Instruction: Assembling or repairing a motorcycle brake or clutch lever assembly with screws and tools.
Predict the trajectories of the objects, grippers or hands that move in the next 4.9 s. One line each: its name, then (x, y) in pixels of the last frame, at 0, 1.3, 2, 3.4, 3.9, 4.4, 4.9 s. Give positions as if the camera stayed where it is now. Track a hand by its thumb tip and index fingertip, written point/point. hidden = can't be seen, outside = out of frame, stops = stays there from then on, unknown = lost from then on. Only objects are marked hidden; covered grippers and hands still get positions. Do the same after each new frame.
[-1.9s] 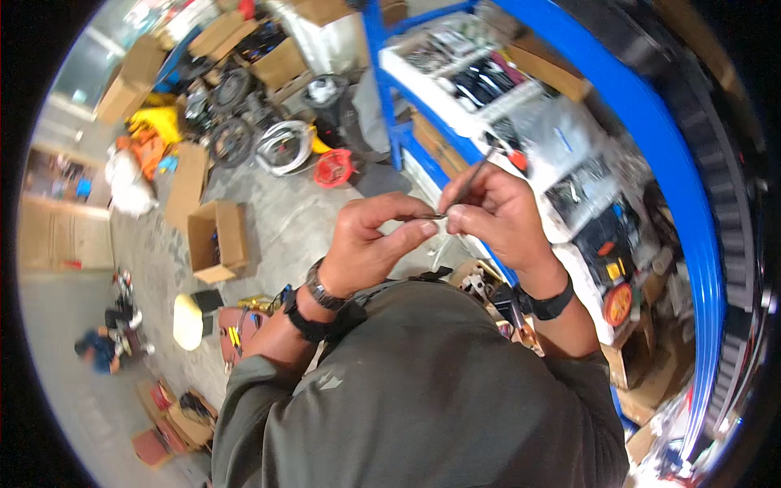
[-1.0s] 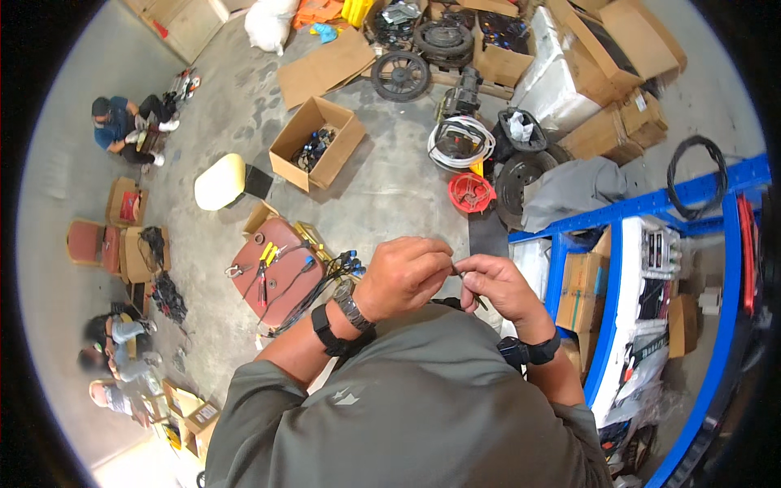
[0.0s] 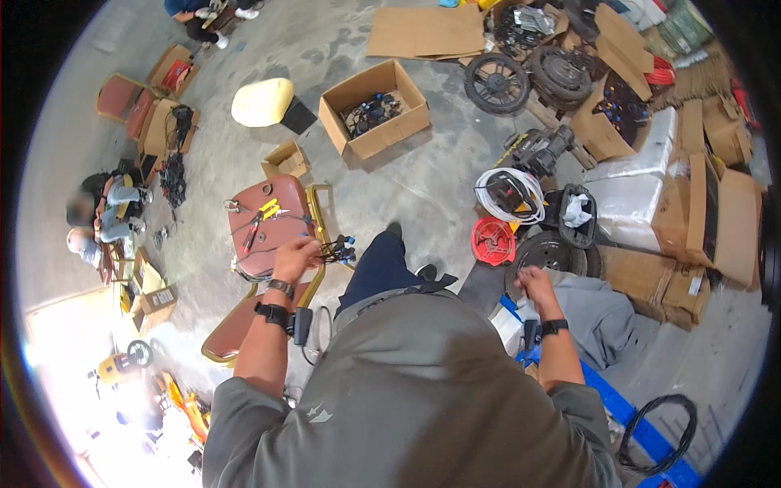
black brake lever assembly with cable: hidden hidden (366, 132) (323, 53) (261, 107) (268, 136) (274, 122)
L-shaped hex key: hidden hidden hidden (347, 38) (329, 55) (294, 92) (296, 85)
left hand: (317, 241)/(319, 244) (329, 207)/(330, 208) (380, 180)/(377, 179) (308, 58)/(331, 59) (251, 111)/(250, 109) (277, 134)/(245, 143) (292, 113)/(250, 130)
right hand: (519, 272)/(517, 274) (414, 120)/(412, 125) (372, 139)/(371, 142) (352, 41)/(343, 44) (325, 43)/(318, 44) (308, 84)/(294, 84) (306, 77)/(296, 79)

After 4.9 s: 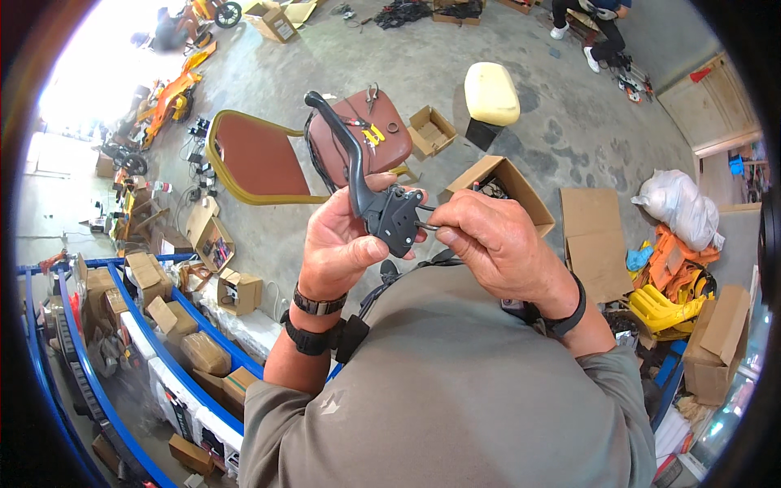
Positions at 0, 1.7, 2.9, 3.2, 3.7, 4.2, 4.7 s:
black brake lever assembly with cable: (387, 213) (396, 227) (400, 213) (408, 205) (424, 203) (418, 199) (417, 192)
L-shaped hex key: (430, 227) (452, 212) (443, 211) (446, 203) (451, 191) (445, 187) (425, 220)
left hand: (383, 248)/(388, 173) (391, 256)/(398, 182) (411, 251)/(406, 184) (430, 231)/(415, 187) (409, 232)/(408, 195) (410, 229)/(413, 190) (415, 231)/(409, 195)
right hand: (441, 234)/(436, 225) (466, 218)/(464, 208) (453, 224)/(445, 217) (425, 256)/(429, 216) (455, 218)/(444, 200) (450, 212)/(438, 195) (435, 231)/(435, 222)

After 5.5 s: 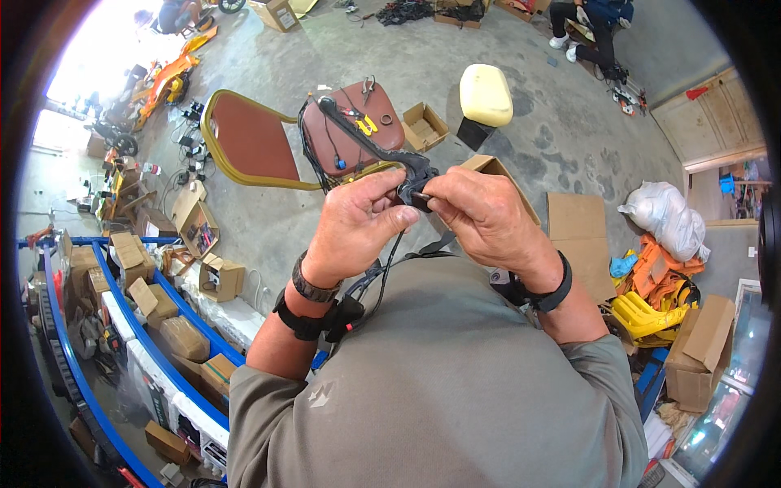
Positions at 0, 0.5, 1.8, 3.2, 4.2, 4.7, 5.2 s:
black brake lever assembly with cable: (414, 177) (415, 174) (438, 182) (387, 188) (388, 206) (382, 206) (339, 207)
L-shaped hex key: (422, 196) (425, 195) (459, 178) (426, 183) (403, 213) (391, 215) (332, 205)
left hand: (411, 214)/(407, 175) (412, 214)/(407, 177) (425, 208)/(425, 181) (370, 185)/(389, 145) (363, 180)/(398, 161) (361, 182)/(397, 158) (318, 182)/(354, 161)
right hand: (434, 210)/(433, 198) (435, 207)/(435, 196) (439, 210)/(442, 167) (428, 201)/(419, 187) (411, 223)/(413, 208) (402, 226)/(400, 209) (346, 221)/(340, 204)

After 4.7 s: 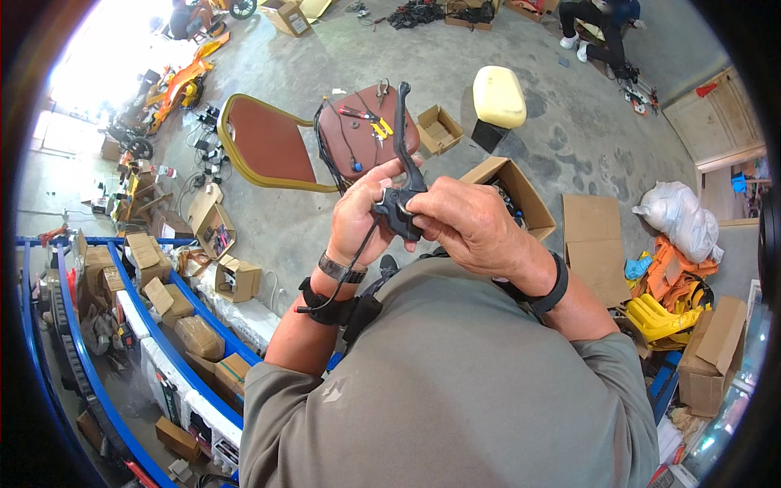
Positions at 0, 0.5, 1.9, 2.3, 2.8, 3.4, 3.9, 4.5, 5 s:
black brake lever assembly with cable: (399, 206) (357, 207) (312, 240) (317, 229) (226, 256) (177, 312) (149, 269) (132, 241) (114, 280)
L-shaped hex key: (409, 213) (350, 204) hidden hidden hidden hidden hidden hidden hidden
left hand: (379, 182)/(414, 159) (337, 182)/(371, 162) (290, 241)/(288, 216) (310, 231)/(294, 204) (229, 263)/(205, 240) (175, 316)/(163, 301) (144, 270)/(141, 263) (138, 242)/(126, 240) (109, 285)/(111, 277)
right hand: (420, 225)/(418, 208) (364, 220)/(359, 204) (321, 232)/(319, 229) (333, 217)/(329, 215) (235, 241)/(246, 244) (177, 302)/(179, 301) (152, 258)/(151, 257) (142, 231)/(145, 232) (118, 272)/(117, 270)

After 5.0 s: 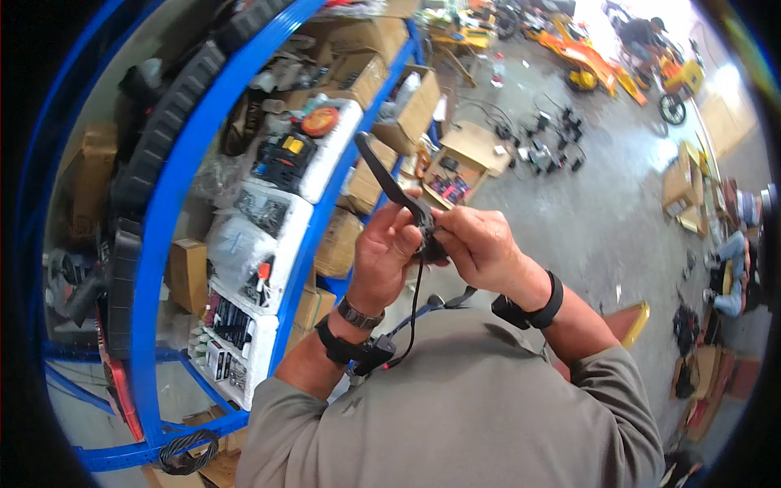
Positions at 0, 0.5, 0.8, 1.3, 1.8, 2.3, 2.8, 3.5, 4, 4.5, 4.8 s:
black brake lever assembly with cable: (423, 229) (336, 203) (301, 207) (289, 225) (292, 225) hidden hidden hidden hidden hidden hidden
L-shaped hex key: hidden (337, 181) (279, 99) outside (187, 83) (181, 70) (195, 81) hidden hidden hidden hidden
left hand: (413, 233)/(418, 190) (329, 207)/(327, 183) (307, 213)/(291, 202) (305, 229)/(290, 222) (301, 223)/(289, 218) (305, 228)/(298, 223) (324, 238)/(318, 233) (320, 235)/(315, 231) (314, 230)/(313, 228) (313, 233)/(309, 227) (309, 232)/(304, 227)
right hand: (441, 235)/(446, 233) (354, 179)/(349, 173) (324, 27)/(308, 26) outside (203, 60)/(194, 66) (188, 56)/(187, 59) (201, 70)/(197, 72) (176, 113)/(170, 126) (174, 133)/(170, 147) (163, 113)/(158, 116) (164, 34)/(162, 35)

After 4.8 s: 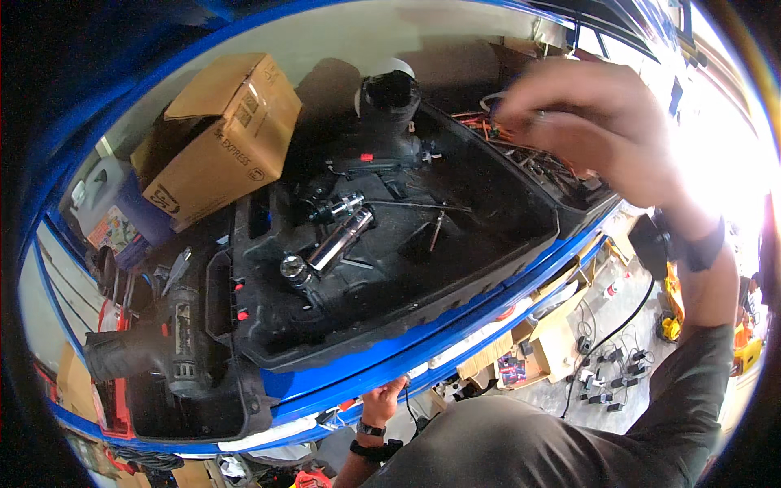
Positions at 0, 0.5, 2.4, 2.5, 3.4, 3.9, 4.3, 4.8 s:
black brake lever assembly with cable: hidden (489, 389) (509, 403) (509, 403) (502, 397) stops
rusty screwdriver bit: hidden (525, 375) (529, 384) (529, 384) (523, 393) stops
left hand: (400, 381)/(398, 368) (487, 401)/(472, 368) (514, 410)/(485, 374) (515, 410)/(484, 374) (514, 404)/(486, 376) (521, 402)/(500, 379) (520, 406)/(500, 395) (523, 406)/(502, 400)
right hand: (530, 147)/(517, 132) (530, 369)/(527, 363) (534, 391)/(532, 392) (535, 392)/(533, 392) (523, 383)/(520, 387) (524, 388)/(510, 399) (523, 395)/(516, 407) (522, 397)/(516, 401)

